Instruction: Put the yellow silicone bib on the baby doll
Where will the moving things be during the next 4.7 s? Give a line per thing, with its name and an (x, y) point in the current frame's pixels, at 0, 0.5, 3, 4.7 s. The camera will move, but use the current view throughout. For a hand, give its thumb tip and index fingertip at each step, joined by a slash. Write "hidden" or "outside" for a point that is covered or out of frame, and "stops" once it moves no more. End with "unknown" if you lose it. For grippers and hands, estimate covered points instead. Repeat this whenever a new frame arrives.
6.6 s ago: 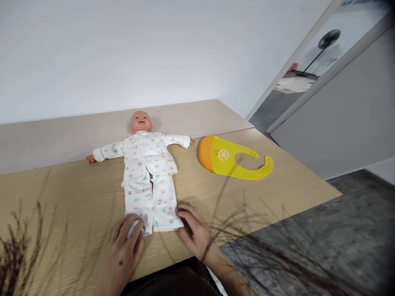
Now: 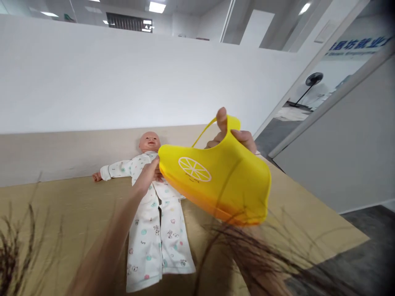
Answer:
yellow silicone bib: (213, 181) (183, 173) (154, 166) (152, 171)
left hand: (161, 155)/(168, 166) (135, 140)/(155, 155) (140, 150)/(139, 149) (136, 151)/(140, 147)
right hand: (226, 132)/(210, 116) (197, 132)/(187, 111) (169, 137)/(166, 139) (162, 145)/(160, 146)

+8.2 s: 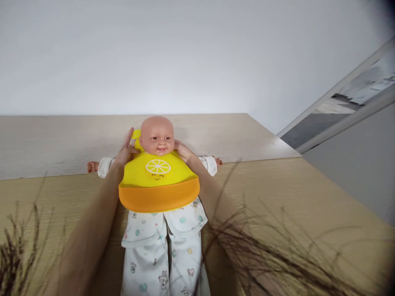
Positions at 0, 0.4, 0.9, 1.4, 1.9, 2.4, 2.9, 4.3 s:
left hand: (140, 150)/(136, 130) (142, 146)/(141, 133) (143, 149)/(141, 135) (142, 147)/(142, 138) (140, 139)/(138, 144) (143, 141)/(138, 139) (144, 142)/(140, 144) (140, 144)/(146, 141)

